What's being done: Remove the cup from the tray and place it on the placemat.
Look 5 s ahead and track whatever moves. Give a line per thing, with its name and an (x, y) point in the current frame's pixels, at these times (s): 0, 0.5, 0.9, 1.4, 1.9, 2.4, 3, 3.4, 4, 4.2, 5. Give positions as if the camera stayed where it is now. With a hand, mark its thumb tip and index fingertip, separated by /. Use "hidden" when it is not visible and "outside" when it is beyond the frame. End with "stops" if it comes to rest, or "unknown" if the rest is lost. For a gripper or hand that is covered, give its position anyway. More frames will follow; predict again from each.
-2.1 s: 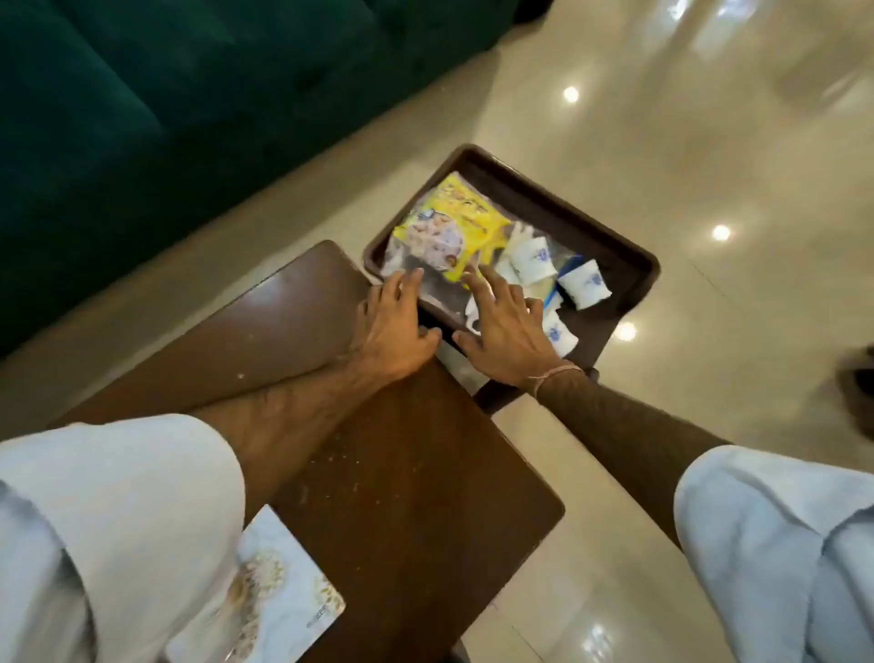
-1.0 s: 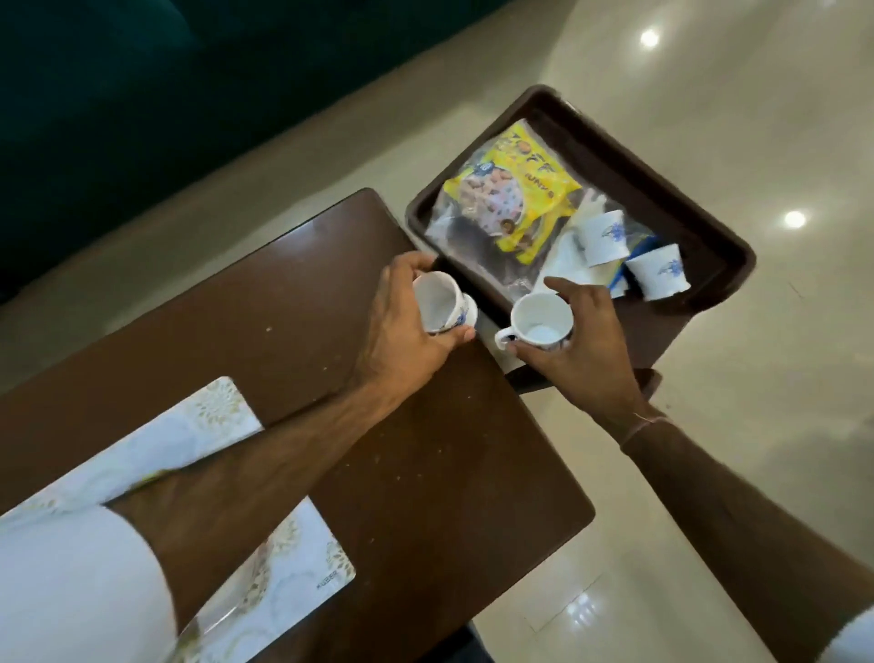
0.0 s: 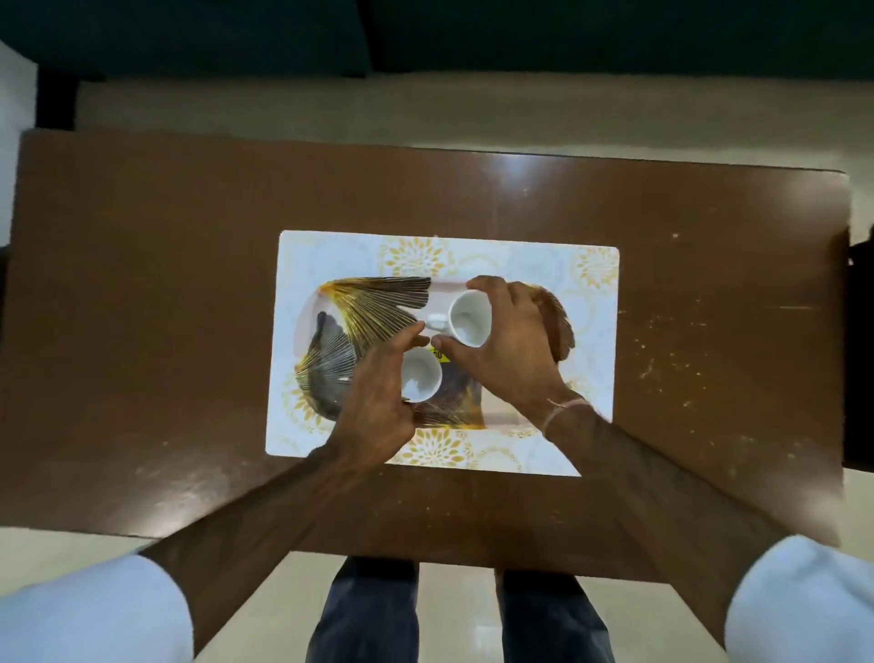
white cup with blue print: (419, 375) (408, 377) (399, 373) hidden hidden hidden hidden hidden (416, 373) (416, 373) (407, 371)
white cup with blue print: (468, 319) (403, 307) (393, 312) (419, 303) (419, 303) (419, 303) (419, 303) (419, 303) (419, 303) (419, 303) (411, 314)
white cup with blue print: outside outside outside outside outside outside outside (829, 303) (507, 301) (487, 303) (472, 308)
white cup with blue print: outside outside outside outside outside outside outside outside (552, 382) (497, 376) (460, 371)
left hand: (409, 409)/(417, 326) (408, 406)/(389, 357) (408, 397)/(368, 335) (526, 285)/(529, 244) (828, 289)/(855, 250) outside outside outside (529, 339)/(530, 284) (500, 342)/(498, 283) (407, 376)/(413, 328)
right hand: (434, 340)/(473, 285) (386, 335)/(413, 281) (369, 321)/(409, 276) (565, 255)/(571, 245) outside outside outside outside (526, 403)/(579, 344) (480, 399)/(521, 341) (475, 370)/(481, 315)

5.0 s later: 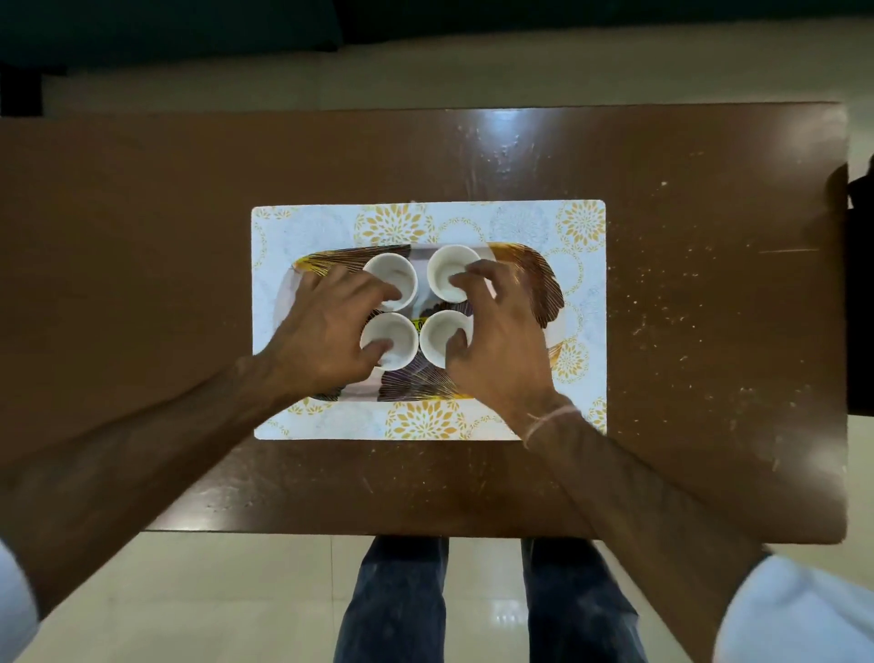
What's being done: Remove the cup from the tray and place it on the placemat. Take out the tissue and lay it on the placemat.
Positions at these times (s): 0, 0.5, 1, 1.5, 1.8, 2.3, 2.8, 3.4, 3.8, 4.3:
white cup with blue print: (389, 342) (392, 348) (386, 357) stops
white cup with blue print: (389, 282) (385, 286) (382, 296) (376, 305) stops
white cup with blue print: (455, 273) (442, 292) (438, 295) stops
white cup with blue print: (445, 339) (443, 352) (437, 354) (423, 351) stops
left hand: (390, 347)/(393, 297) (390, 326)/(388, 305) (384, 353)/(386, 309) (499, 232)/(495, 211) (721, 209)/(720, 185) outside outside outside outside outside
right hand: (459, 335)/(462, 277) (443, 332)/(436, 307) (466, 332)/(452, 285) (647, 281)/(654, 252) (840, 274)/(850, 249) outside outside outside outside outside

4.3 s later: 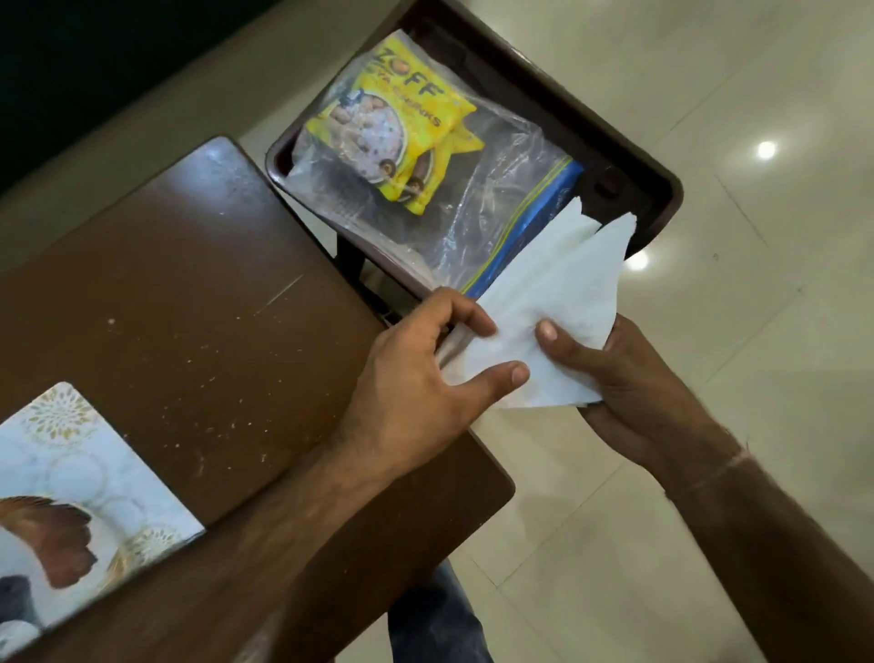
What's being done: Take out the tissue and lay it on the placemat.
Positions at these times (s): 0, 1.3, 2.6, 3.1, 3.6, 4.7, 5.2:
folded white tissue: (549, 317) (320, 423) (86, 573) (28, 650) outside (98, 581) (102, 573)
left hand: (531, 366)/(490, 328) (295, 485)/(282, 450) outside/(2, 555) outside outside outside (136, 630)/(41, 606)
right hand: (545, 328)/(522, 295) (307, 456)/(274, 391) (146, 596)/(93, 607) outside outside (36, 578)/(36, 544) (43, 625)/(11, 602)

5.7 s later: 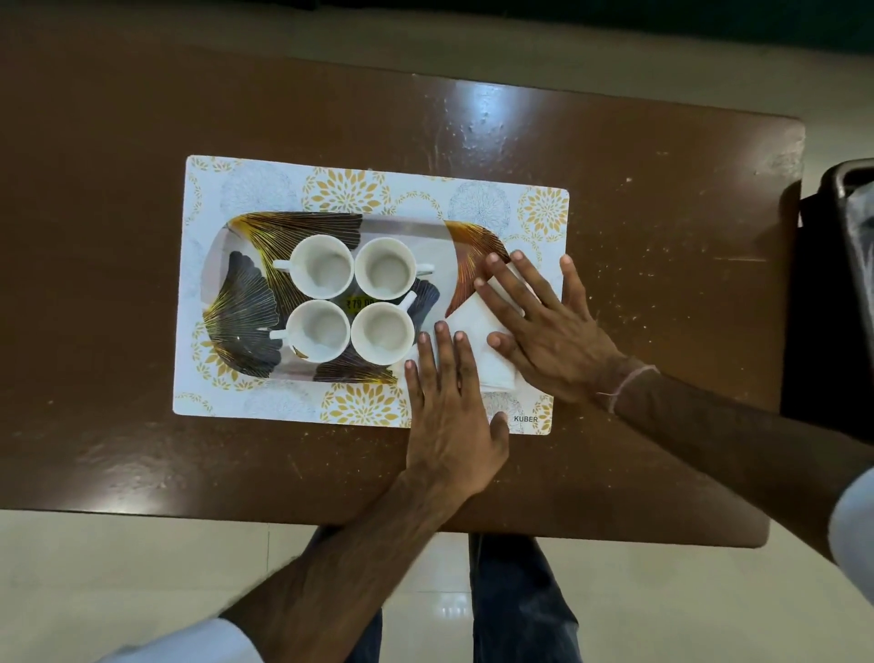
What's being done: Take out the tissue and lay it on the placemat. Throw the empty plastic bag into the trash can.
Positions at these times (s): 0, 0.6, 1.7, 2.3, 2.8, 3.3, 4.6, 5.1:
folded white tissue: (481, 342) (474, 313) (474, 313) (474, 313) (474, 313) (474, 313) hidden hidden
clear plastic zip bag: (862, 253) (862, 253) outside (870, 280) (814, 245) (837, 215) hidden hidden
left hand: (504, 413)/(457, 334) (636, 293)/(621, 228) outside outside outside outside unknown
right hand: (491, 334)/(483, 282) (679, 256)/(678, 224) outside unknown

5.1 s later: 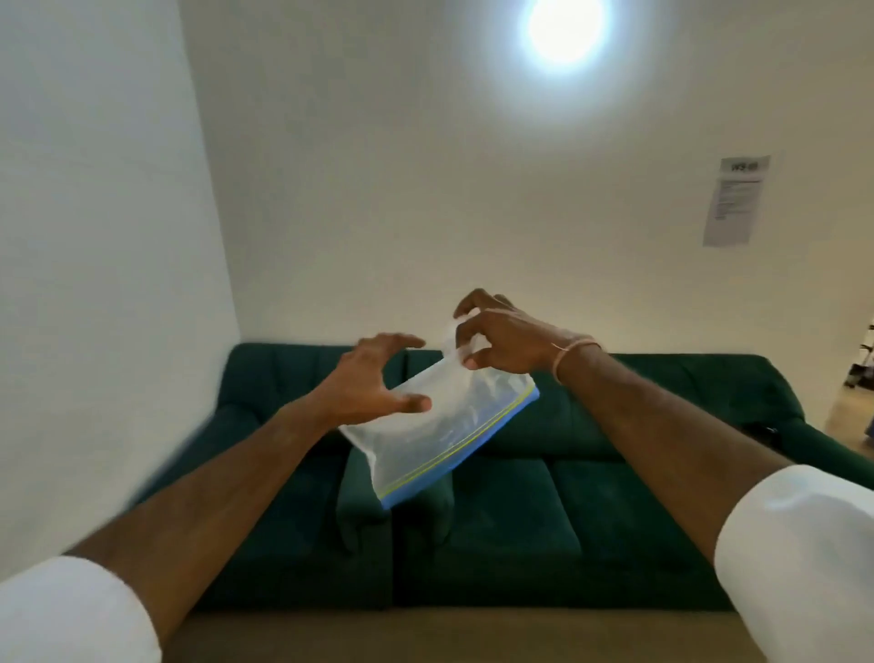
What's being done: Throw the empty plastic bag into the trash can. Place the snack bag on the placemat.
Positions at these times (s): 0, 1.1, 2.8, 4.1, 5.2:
clear plastic zip bag: (440, 424) (108, 612) outside outside hidden
left hand: (429, 403)/(426, 349) (43, 598)/(45, 586) outside (168, 446)/(142, 382) outside/(654, 642)
right hand: (466, 367)/(459, 356) (143, 556)/(91, 569) outside (212, 434)/(212, 379) outside

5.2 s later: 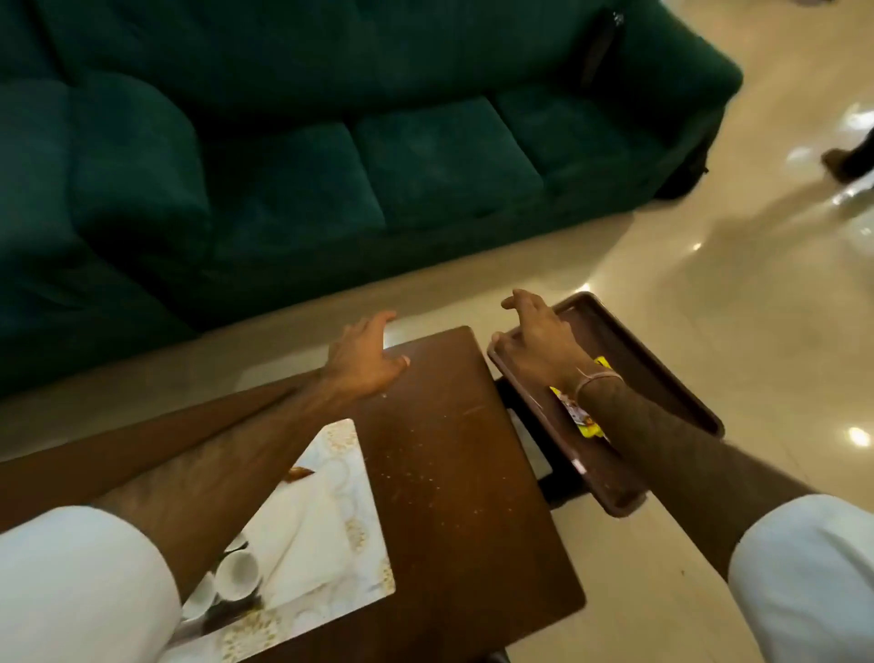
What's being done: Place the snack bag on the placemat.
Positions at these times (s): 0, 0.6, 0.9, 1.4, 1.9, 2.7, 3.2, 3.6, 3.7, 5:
yellow ZOFF snack bag: (576, 407) (606, 389) (616, 398) (573, 370) (337, 388) (72, 608) (91, 617) (93, 617) (91, 620) (96, 610)
yellow ZOFF snack bag: (599, 369) (639, 423) (647, 429) (618, 413) (448, 417) (238, 480) (215, 498) (264, 512) (274, 516) (262, 542)
left hand: (408, 359)/(391, 311) (587, 393)/(576, 373) (600, 407)/(586, 389) (561, 392)/(551, 375) (340, 400)/(341, 385) (104, 603)/(105, 590) (117, 617)/(98, 605) (111, 629)/(91, 602) (108, 630)/(87, 605) (148, 591)/(92, 577)
right hand: (494, 334)/(505, 304) (635, 419)/(668, 407) (635, 425)/(684, 425) (621, 421)/(623, 412) (468, 403)/(465, 398) (284, 464)/(274, 458) (277, 480)/(258, 490) (302, 483)/(302, 491) (311, 485)/(313, 492) (289, 546)/(296, 492)

